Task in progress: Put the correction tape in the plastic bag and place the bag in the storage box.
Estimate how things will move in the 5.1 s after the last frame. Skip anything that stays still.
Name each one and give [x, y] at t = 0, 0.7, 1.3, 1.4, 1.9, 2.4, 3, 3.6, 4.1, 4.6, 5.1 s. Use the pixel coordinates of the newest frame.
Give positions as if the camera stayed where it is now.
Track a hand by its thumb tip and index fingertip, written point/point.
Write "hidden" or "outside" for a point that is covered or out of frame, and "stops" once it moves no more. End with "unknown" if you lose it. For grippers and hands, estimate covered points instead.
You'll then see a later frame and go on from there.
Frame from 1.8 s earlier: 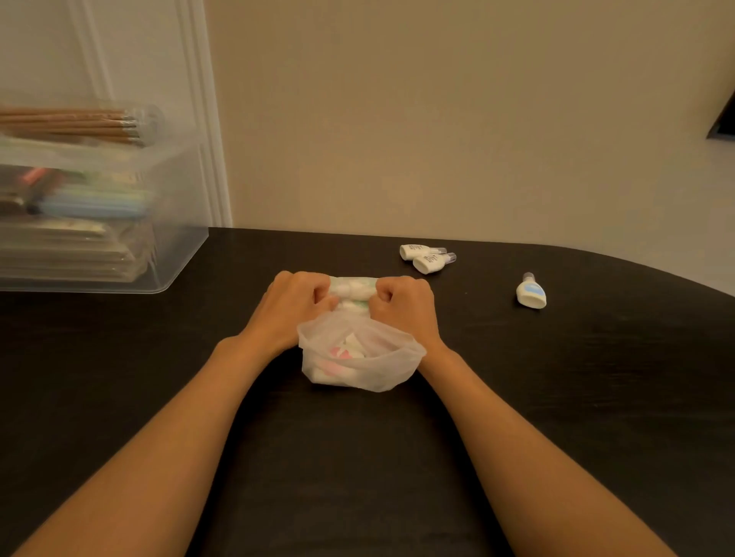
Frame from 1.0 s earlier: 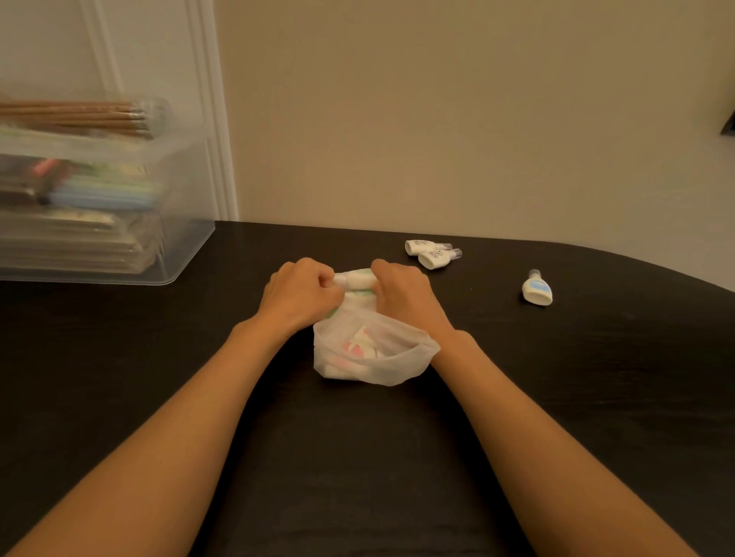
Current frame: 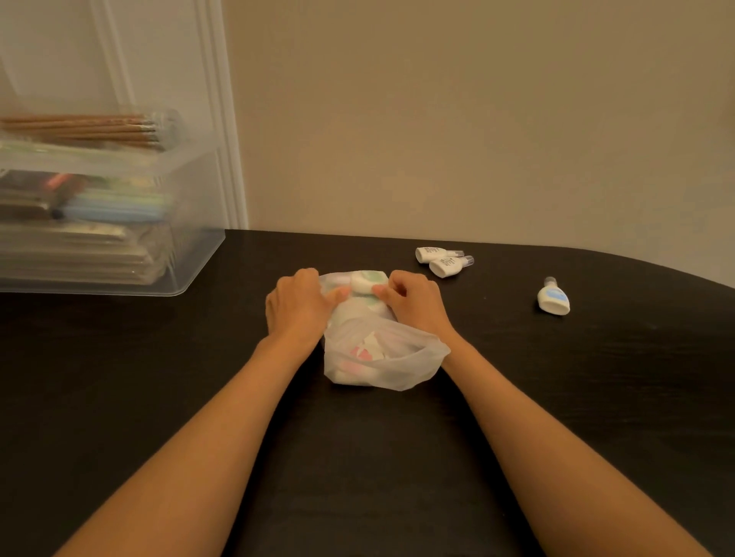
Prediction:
translucent plastic bag: [372, 333] [382, 323] [384, 303] [386, 303] [374, 296] [375, 308] [373, 315] [367, 310] [368, 311] stops
white correction bottle with pink label: [448, 266] [450, 273] [451, 278] [459, 279] [457, 328] [418, 343] [396, 345] [387, 325] [377, 319] [365, 312] [346, 290]
left hand: [347, 283]/[320, 299] [373, 271]/[357, 269] [338, 238]/[330, 228] [361, 243]/[357, 238] [374, 306]/[367, 314] [393, 336]/[372, 306] [367, 316]/[366, 324] [381, 327]/[373, 334] [384, 322]/[360, 323] [375, 320]/[339, 304] [331, 306]/[342, 297]
right hand: [373, 284]/[390, 302] [433, 267]/[421, 260] [444, 282]/[452, 265] [450, 271]/[456, 271] [449, 311]/[447, 310] [417, 337]/[410, 326] [393, 337]/[400, 330] [398, 321]/[419, 318] [400, 325]/[405, 300] [391, 353]/[397, 359] [386, 344]/[362, 310]

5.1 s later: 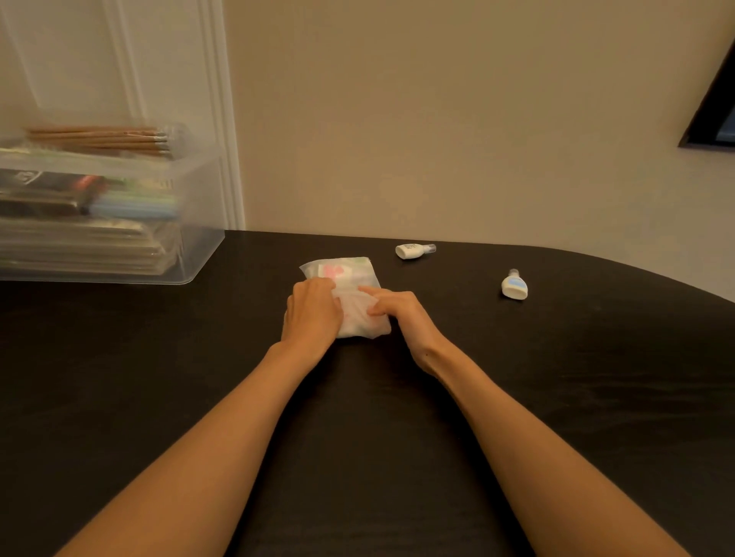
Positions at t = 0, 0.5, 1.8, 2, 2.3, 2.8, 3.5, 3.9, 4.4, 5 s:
translucent plastic bag: [350, 296] [355, 296] [364, 283] [362, 289] [354, 290] [356, 288] [370, 300] [369, 303] [379, 295] [369, 264]
white correction bottle with pink label: [334, 272] [337, 270] [351, 264] [351, 268] [345, 268] [346, 268] [352, 269] [348, 270] [345, 262] hidden
white correction bottle with blue label: [514, 286] [514, 286] [403, 294] [399, 296] [378, 301] [368, 301] [367, 289] [375, 277] [383, 274] [370, 243]
left hand: [322, 289]/[332, 283] [327, 288]/[339, 285] [347, 288]/[351, 270] [339, 291]/[344, 308] [335, 290]/[337, 313] [354, 290]/[359, 311] [357, 297]/[349, 285] [344, 292]/[360, 281] [363, 283]/[374, 253] [347, 256]/[363, 229]
right hand: [368, 316]/[348, 293] [391, 287]/[372, 294] [403, 283]/[397, 285] [386, 293]/[392, 280] [358, 299]/[367, 287] [368, 303]/[363, 297] [397, 316]/[408, 322] [384, 332]/[368, 300] [432, 282]/[418, 274] [423, 255]/[421, 241]

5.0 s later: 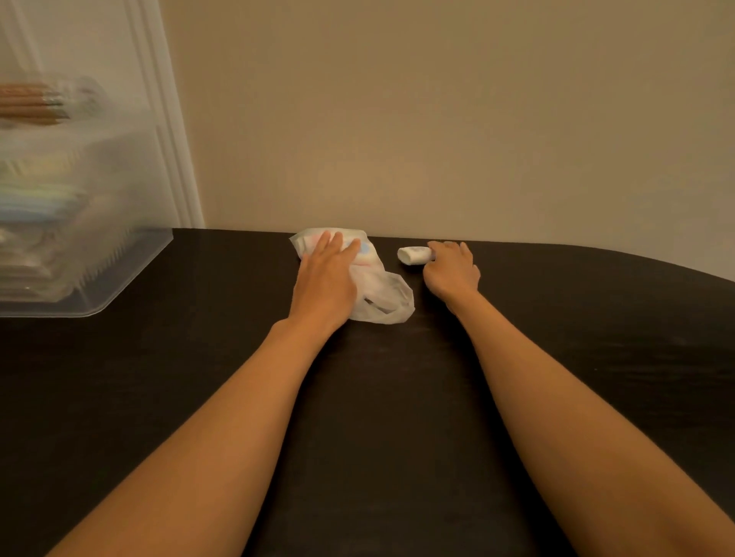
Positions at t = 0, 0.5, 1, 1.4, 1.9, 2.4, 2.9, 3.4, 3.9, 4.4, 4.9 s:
translucent plastic bag: [362, 277] [362, 278] [353, 327] [355, 343] [353, 340] [366, 350] [361, 347] [356, 345] [362, 335] [350, 339] [345, 371]
white correction bottle with pink label: hidden hidden [317, 287] [314, 308] [313, 304] [312, 302] [311, 299] [310, 297] [320, 288] [325, 286] [311, 306]
white correction bottle with blue label: [363, 248] [364, 267] [365, 296] [373, 316] [370, 310] [367, 310] [363, 310] [358, 310] [367, 297] [367, 296] [360, 313]
white correction bottle with pink label: [416, 255] [401, 258] [388, 406] [386, 402] [382, 384] [373, 362] [372, 354] [360, 347] [349, 341] [337, 334] [307, 362]
left hand: [331, 267]/[354, 229] [327, 279]/[330, 257] [334, 336]/[331, 363] [367, 365]/[366, 349] [369, 366]/[344, 318] [339, 346]/[347, 332] [337, 327]/[338, 298] [345, 351]/[355, 304] [348, 324]/[347, 292] [299, 373]/[311, 320] [282, 435]/[306, 380]
right hand: [434, 262]/[431, 242] [426, 275]/[409, 271] [420, 355]/[422, 381] [412, 362]/[402, 370] [420, 353]/[408, 344] [435, 405]/[435, 418] [409, 412]/[411, 435] [425, 401]/[426, 419] [430, 394]/[440, 414] [408, 381]/[420, 380] [438, 420]/[444, 409]

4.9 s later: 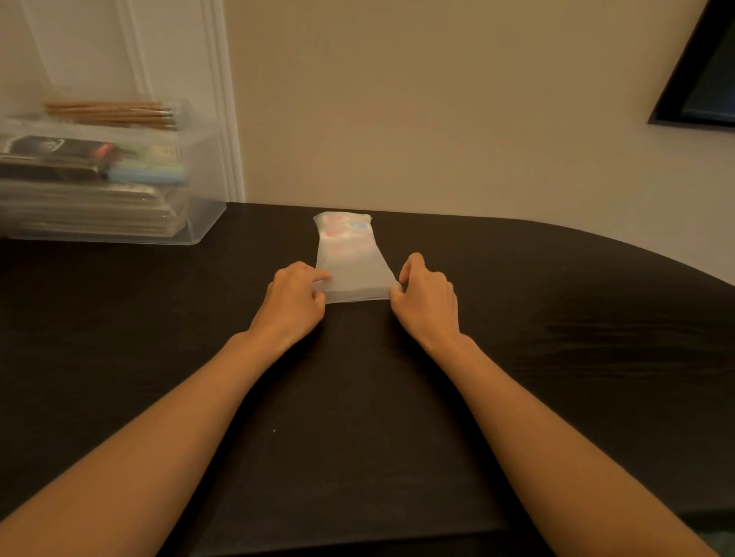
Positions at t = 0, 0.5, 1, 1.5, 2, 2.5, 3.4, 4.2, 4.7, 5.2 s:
translucent plastic bag: [350, 257] [349, 261] [351, 256] [350, 249] [348, 246] [345, 238] [346, 236] [348, 237] [349, 238] [349, 247]
white correction bottle with pink label: [333, 222] [331, 221] [332, 219] [334, 218] [333, 219] [333, 219] [333, 220] [333, 217] [333, 218] [332, 242]
white correction bottle with pink label: [334, 239] [335, 238] [335, 233] [334, 232] [332, 231] hidden hidden hidden [340, 235] [358, 251]
left hand: [318, 288]/[329, 267] [312, 270]/[311, 272] [330, 284]/[324, 280] [332, 259]/[324, 262] [321, 274]/[318, 242] [325, 255]/[326, 248] [322, 256]/[325, 250] [336, 254]/[331, 242] [336, 260]/[336, 249] [386, 285]/[389, 284]
right hand: [399, 282]/[402, 276] [412, 281]/[406, 282] [389, 278]/[384, 279] [387, 259]/[390, 258] [384, 279]/[385, 249] [385, 253]/[385, 248] [377, 249]/[378, 246] [377, 261]/[371, 241] [406, 245]/[396, 245] [391, 265]/[393, 276]

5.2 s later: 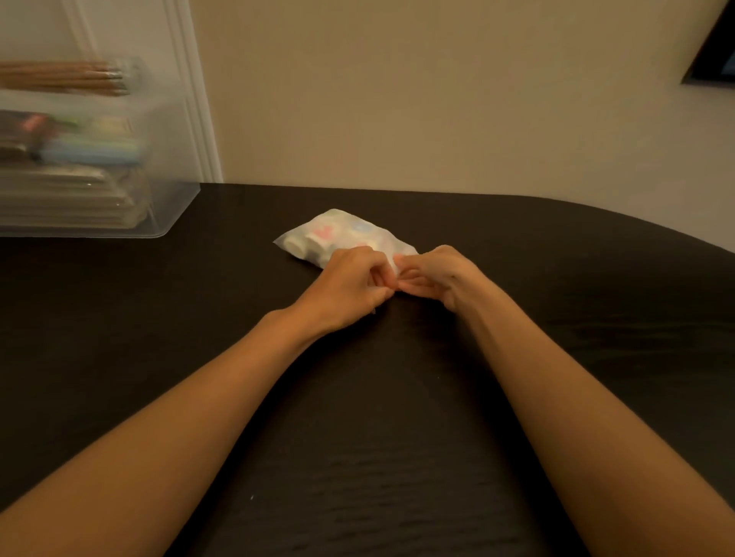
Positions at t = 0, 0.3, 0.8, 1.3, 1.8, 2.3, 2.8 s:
translucent plastic bag: [342, 239] [357, 251] [326, 193] [183, 30] [80, 95] [60, 114] [73, 121]
white correction bottle with pink label: [322, 234] [314, 221] [304, 203] [151, 41] [34, 101] [12, 116] [41, 128]
white correction bottle with blue label: [356, 220] [360, 228] [323, 172] [178, 12] [71, 81] [60, 102] [86, 112]
white correction bottle with pink label: [354, 242] [367, 254] [349, 196] [208, 42] [98, 106] [74, 128] [101, 137]
left hand: [387, 285]/[392, 285] [342, 239]/[345, 234] [291, 162]/[294, 185] outside/[138, 23] [29, 38]/[33, 76] [27, 63]/[30, 82] [50, 82]/[74, 95]
right hand: [393, 259]/[395, 271] [413, 250]/[400, 252] [368, 176]/[358, 169] [237, 28]/[221, 11] [137, 91]/[112, 71] [117, 98]/[109, 92] [144, 98]/[132, 103]

